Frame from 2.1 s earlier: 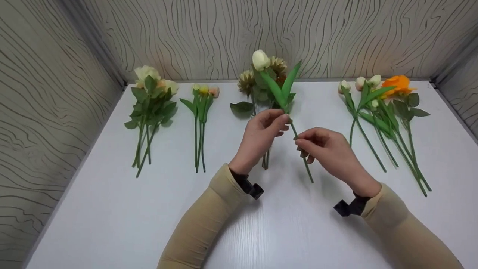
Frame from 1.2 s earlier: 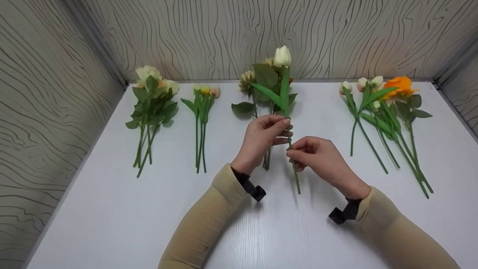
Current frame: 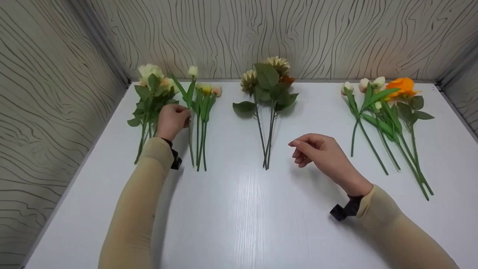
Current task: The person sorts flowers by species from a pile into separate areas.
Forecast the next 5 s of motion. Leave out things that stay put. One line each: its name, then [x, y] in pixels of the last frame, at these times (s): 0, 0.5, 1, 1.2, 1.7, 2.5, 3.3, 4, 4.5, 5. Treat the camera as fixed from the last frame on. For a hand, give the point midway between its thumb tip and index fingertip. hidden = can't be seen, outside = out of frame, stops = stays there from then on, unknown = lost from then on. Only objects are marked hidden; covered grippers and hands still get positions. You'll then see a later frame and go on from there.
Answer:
pink tulip: [361, 124] [361, 124] [361, 124] [361, 124] [361, 124] [361, 124] [360, 124] [364, 117] [299, 113] [284, 122]
left hand: [196, 118] [200, 124] [201, 125] [202, 126] [200, 124] [317, 153] [321, 166] [314, 156] [297, 131] [292, 130]
right hand: [298, 152] [296, 153] [295, 154] [296, 154] [295, 154] [361, 132] [379, 155] [373, 145] [311, 152] [296, 163]

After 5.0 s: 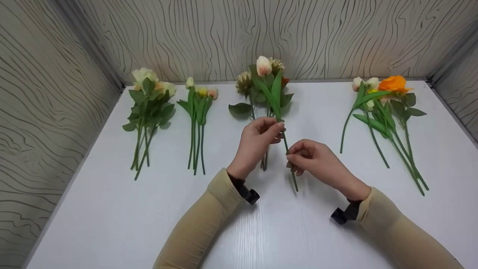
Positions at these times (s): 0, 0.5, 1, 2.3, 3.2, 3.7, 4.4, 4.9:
pink tulip: [280, 123] [281, 122] [267, 119] [195, 118] stops
left hand: [288, 130] [289, 131] [273, 126] [203, 124] [225, 113] [308, 156] [321, 169] [314, 162]
right hand: [293, 163] [291, 166] [293, 160] [293, 161] [308, 151] [348, 130] [356, 138] [358, 133]

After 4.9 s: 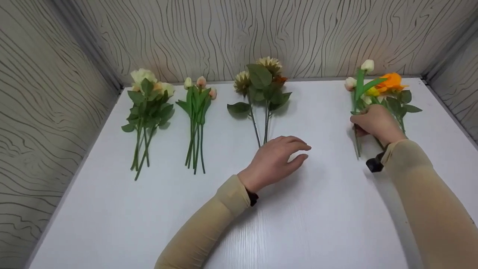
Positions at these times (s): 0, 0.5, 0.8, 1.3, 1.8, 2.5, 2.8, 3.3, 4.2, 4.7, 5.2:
white tulip with curved stem: [356, 107] [295, 117] [284, 127] [277, 119] [281, 112] [204, 111] [202, 116] [203, 118] [211, 121] stops
left hand: [313, 159] [296, 137] [294, 140] [287, 132] [286, 131] [211, 118] [207, 125] [205, 128] [208, 141] stops
right hand: [356, 130] [306, 150] [295, 158] [289, 165] [288, 158] [290, 156] [290, 157] [289, 159] stops

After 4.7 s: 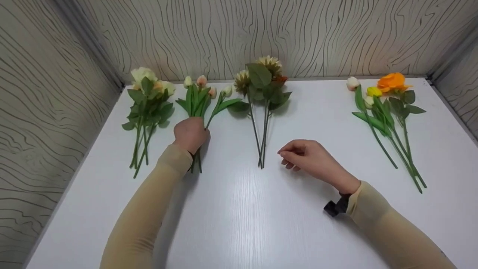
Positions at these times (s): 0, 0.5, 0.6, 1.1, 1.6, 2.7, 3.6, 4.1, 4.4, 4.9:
pale pink tulip: [369, 123] [369, 123] [369, 123] [369, 123] [369, 125] hidden [277, 108] [273, 103] [232, 100] [201, 115]
left hand: [209, 138] [210, 139] [211, 138] [262, 141] [335, 178] [321, 147] [288, 123] [281, 121] [238, 116] [206, 126]
right hand: [285, 162] [286, 162] [289, 159] [345, 134] [381, 144] unknown

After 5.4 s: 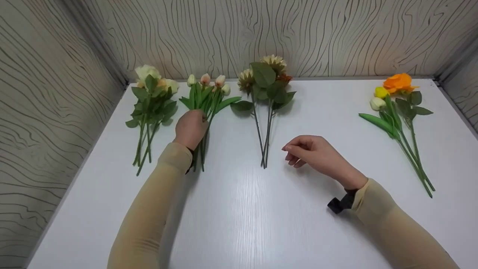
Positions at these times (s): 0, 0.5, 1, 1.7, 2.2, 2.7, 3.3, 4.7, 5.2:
white tulip: [398, 140] [398, 140] [398, 140] [398, 140] [398, 143] [355, 124] [291, 118] [227, 93] [196, 109]
left hand: [211, 129] [213, 128] [271, 135] [349, 179] [344, 175] [324, 152] [299, 127] [232, 112] [197, 122]
right hand: [290, 158] [290, 157] [319, 147] [412, 159] [415, 162] [359, 142] [300, 143] [290, 153] [290, 153]

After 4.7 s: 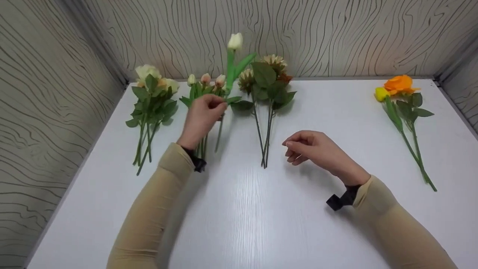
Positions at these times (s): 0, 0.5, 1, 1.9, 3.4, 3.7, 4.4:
white tulip: [228, 93] [196, 109] [200, 112] stops
orange rose: [413, 124] [413, 124] [413, 124] [413, 124] hidden hidden [304, 105]
left hand: [232, 112] [197, 122] [199, 123] [252, 121] [325, 181] [323, 174] [295, 134]

